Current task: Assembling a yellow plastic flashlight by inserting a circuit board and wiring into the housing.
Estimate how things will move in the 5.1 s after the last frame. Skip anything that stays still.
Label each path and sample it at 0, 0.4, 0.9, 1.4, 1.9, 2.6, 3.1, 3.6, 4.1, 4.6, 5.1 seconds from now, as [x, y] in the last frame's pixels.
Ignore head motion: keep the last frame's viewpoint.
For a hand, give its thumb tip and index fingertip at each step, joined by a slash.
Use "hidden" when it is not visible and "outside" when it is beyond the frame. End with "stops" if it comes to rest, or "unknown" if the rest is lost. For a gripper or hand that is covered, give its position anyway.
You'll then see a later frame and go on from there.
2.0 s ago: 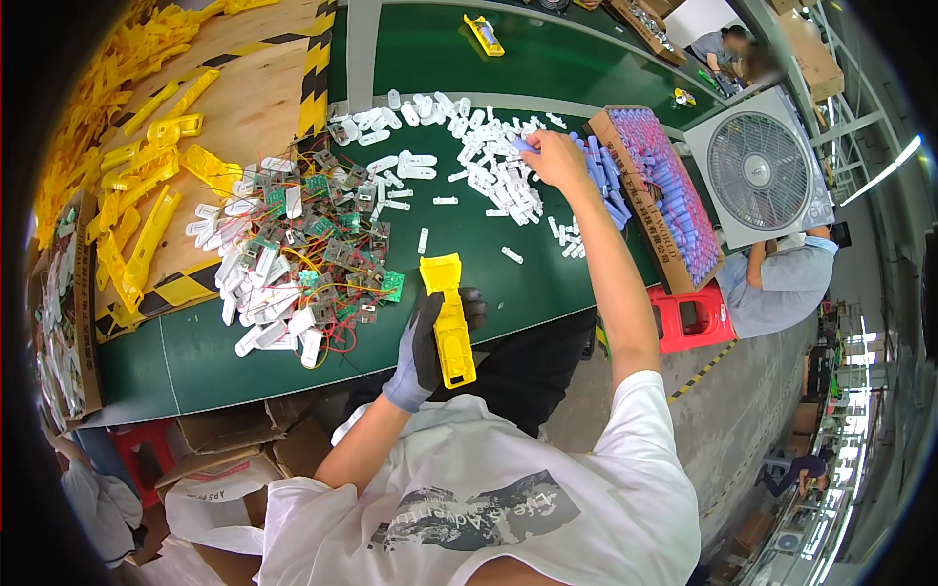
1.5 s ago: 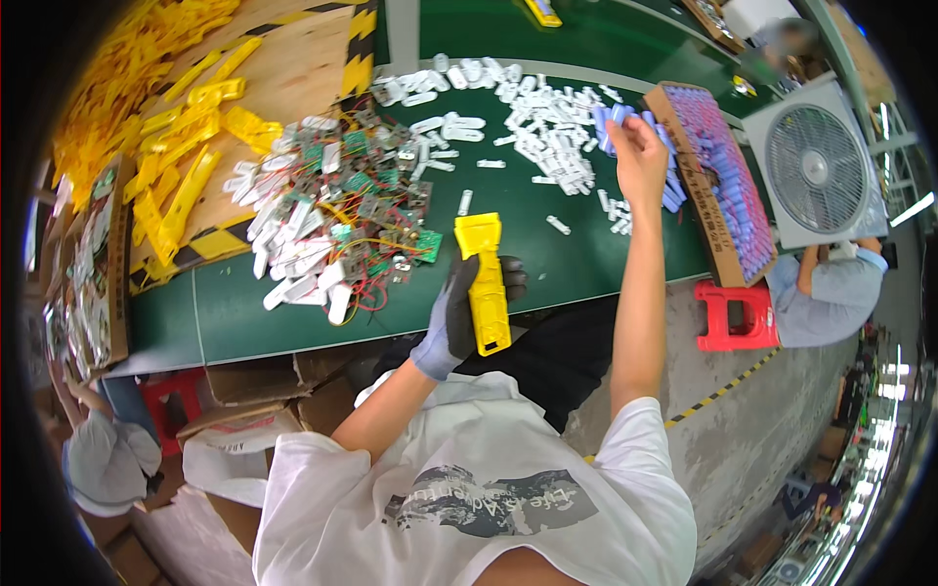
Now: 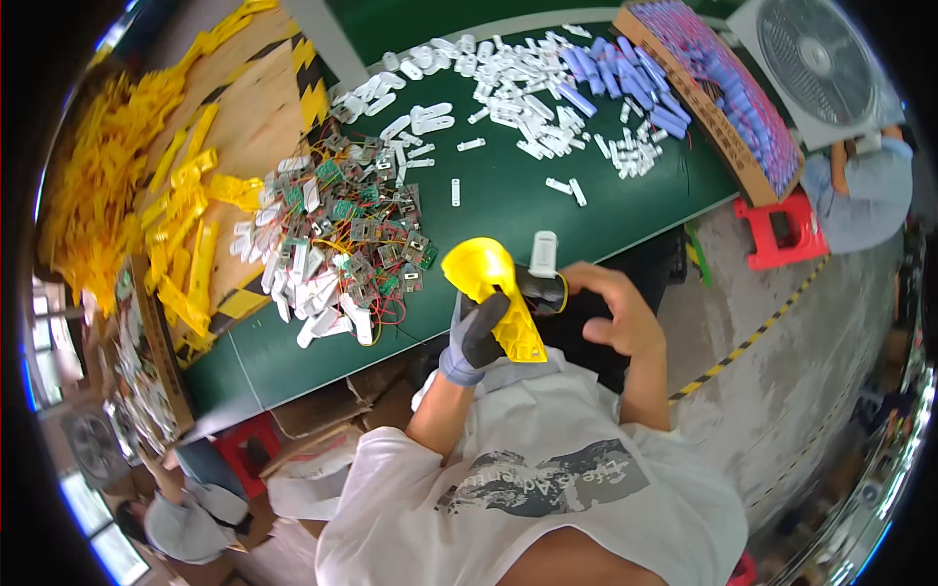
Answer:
yellow flashlight housing: [498, 297] [500, 307] [419, 265] [451, 322] [473, 317] [432, 244] [367, 246] [428, 248] [516, 286] [517, 282] [521, 272]
green circuit board with wires: [544, 271] [548, 286] [497, 286] [502, 299] [521, 293] [535, 311] [543, 275] [556, 268] [530, 265] [524, 256] [532, 246]
left hand: [493, 298]/[515, 260] [487, 286]/[514, 271] [390, 267]/[403, 213] [452, 332]/[452, 264] [434, 321]/[482, 297] [375, 217]/[423, 187] [295, 237]/[328, 187] [418, 208]/[408, 184] [504, 235]/[530, 231] [504, 236]/[521, 221] [513, 243]/[519, 220]
right hand: [575, 326]/[555, 289] [560, 282]/[532, 251] [491, 309]/[493, 306] [495, 305]/[497, 306] [506, 350]/[514, 266] [519, 338]/[513, 303] [543, 291]/[544, 246] [568, 280]/[573, 238] [545, 255]/[548, 235] [543, 246]/[552, 235] [555, 241]/[564, 233]

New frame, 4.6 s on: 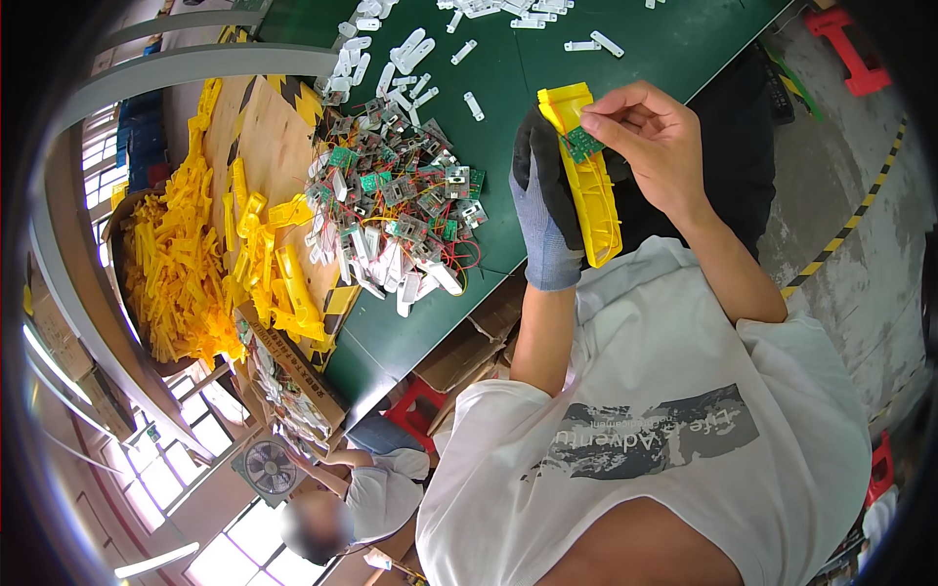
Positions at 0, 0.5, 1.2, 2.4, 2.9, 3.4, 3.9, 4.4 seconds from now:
yellow flashlight housing: [583, 176] [584, 162] [599, 161] [595, 155] [591, 154] [596, 150] [597, 151] [590, 145]
green circuit board with wires: [582, 142] [586, 127] [594, 135] [585, 124] stops
left hand: [541, 131]/[558, 106] [557, 134]/[557, 105] [566, 163]/[547, 130] [564, 141]/[555, 114] [543, 140]/[555, 106] [570, 139]/[560, 109] [567, 147]/[547, 114] [571, 139]/[546, 99]
right hand: [592, 124]/[596, 108] [602, 112]/[608, 99] [600, 128]/[613, 140] [598, 116]/[628, 137] [606, 120]/[620, 135] stops

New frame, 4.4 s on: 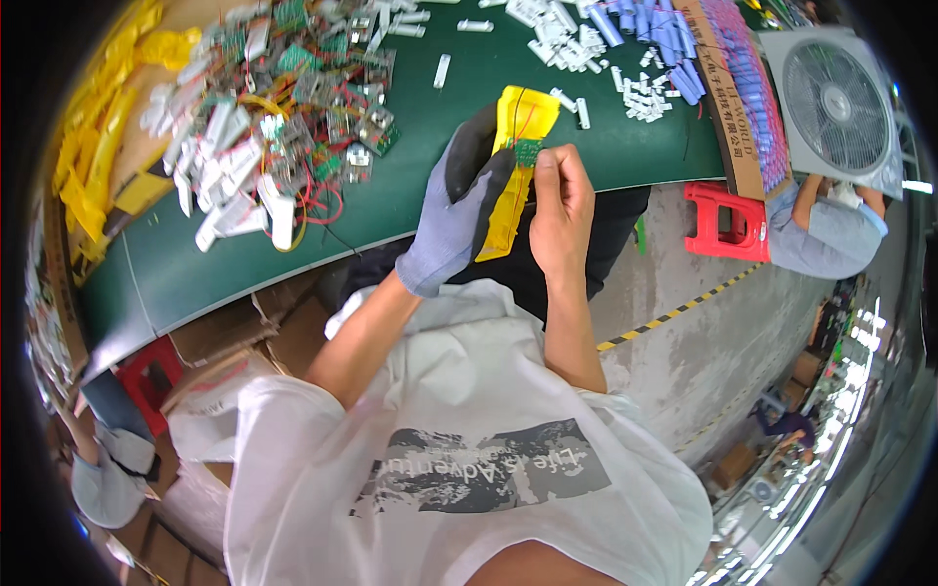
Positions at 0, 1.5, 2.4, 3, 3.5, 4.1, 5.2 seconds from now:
yellow flashlight housing: [513, 173] [502, 169] [498, 161] [497, 162] [499, 164] [500, 158] [492, 158]
small white plastic strip: [582, 113] [582, 113] [583, 145] [566, 162] [558, 158] stops
left hand: [507, 157]/[503, 113] [474, 179]/[480, 159] [469, 182]/[480, 156] [467, 184]/[480, 158] [467, 187]/[482, 160] [470, 185]/[482, 157] [461, 176]/[472, 156]
right hand: [545, 157]/[538, 175] [521, 198]/[525, 148] [577, 148]/[595, 135] [565, 168]/[582, 162] [557, 174]/[567, 167] [566, 185]/[567, 161] [683, 88]/[692, 76]

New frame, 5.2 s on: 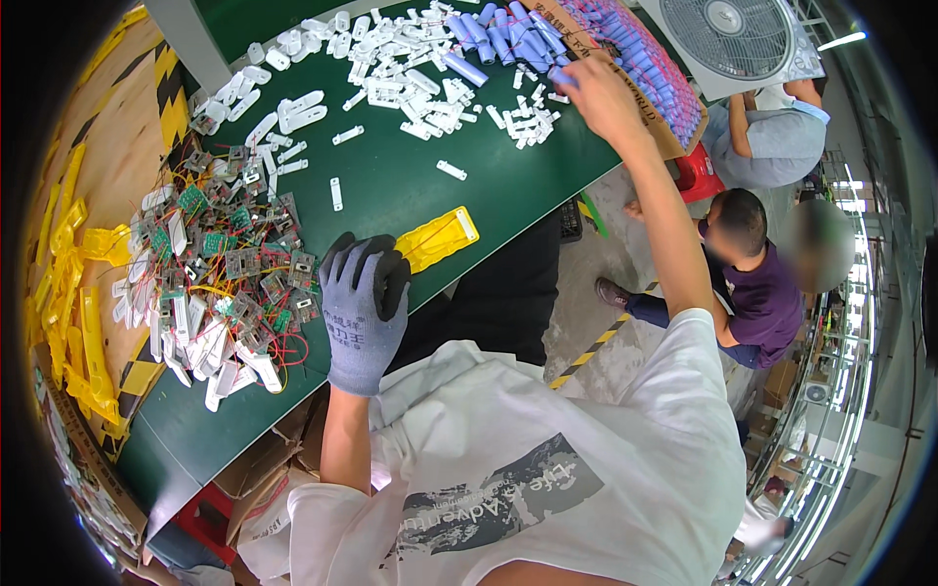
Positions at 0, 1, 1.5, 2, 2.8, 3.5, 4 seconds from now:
yellow flashlight housing: [413, 248] [414, 250] [413, 252] [417, 254] [421, 228] [378, 235] [388, 233]
green circuit board with wires: hidden hidden hidden hidden [407, 218] [370, 209] [385, 211]
purple cylindrical battery: [563, 76] [440, 241] [429, 247] [436, 244] [459, 242] [381, 239] [395, 242]
left hand: [395, 273]/[394, 255] [405, 276]/[401, 249] [407, 280]/[400, 249] [415, 276]/[412, 235] [446, 303]/[397, 244] [401, 232]/[346, 170] [412, 238]/[362, 171]
right hand: [567, 84]/[571, 68] [453, 239]/[439, 229] [446, 255]/[433, 241] [464, 252]/[449, 235] [458, 273]/[482, 241] [430, 47]/[432, 39] [387, 45]/[380, 26]

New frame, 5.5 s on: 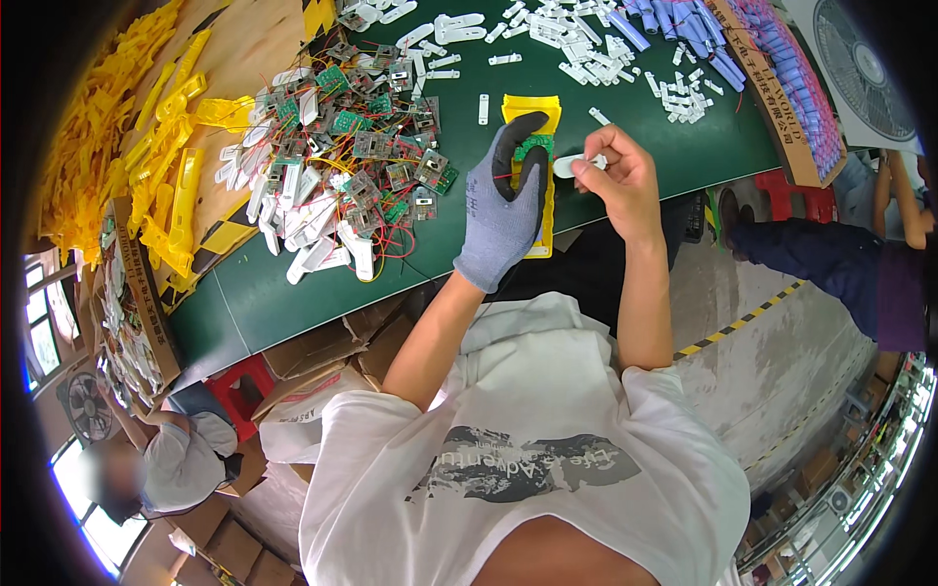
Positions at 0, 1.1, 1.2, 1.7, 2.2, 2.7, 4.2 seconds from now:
green circuit board with wires: [535, 148] [530, 156] [529, 155] [532, 153] [538, 161] [525, 163] [527, 169]
small white plastic strip: [536, 251] [518, 259] [518, 259] [523, 255] hidden hidden hidden
white oval switch cover: [577, 166] [567, 172] [566, 170] [571, 188] [560, 163] [542, 160] [548, 170]
left hand: [538, 157]/[537, 124] [535, 158]/[541, 147] [532, 157]/[537, 144] [537, 156]/[540, 139] [537, 167]/[543, 142] [521, 165]/[522, 139] [530, 181]/[531, 153]
right hand: [571, 163]/[575, 142] [556, 174]/[565, 171] [556, 175]/[565, 173] [560, 195]/[563, 182] [549, 181]/[564, 151] [536, 182]/[542, 151] [542, 192]/[547, 158]

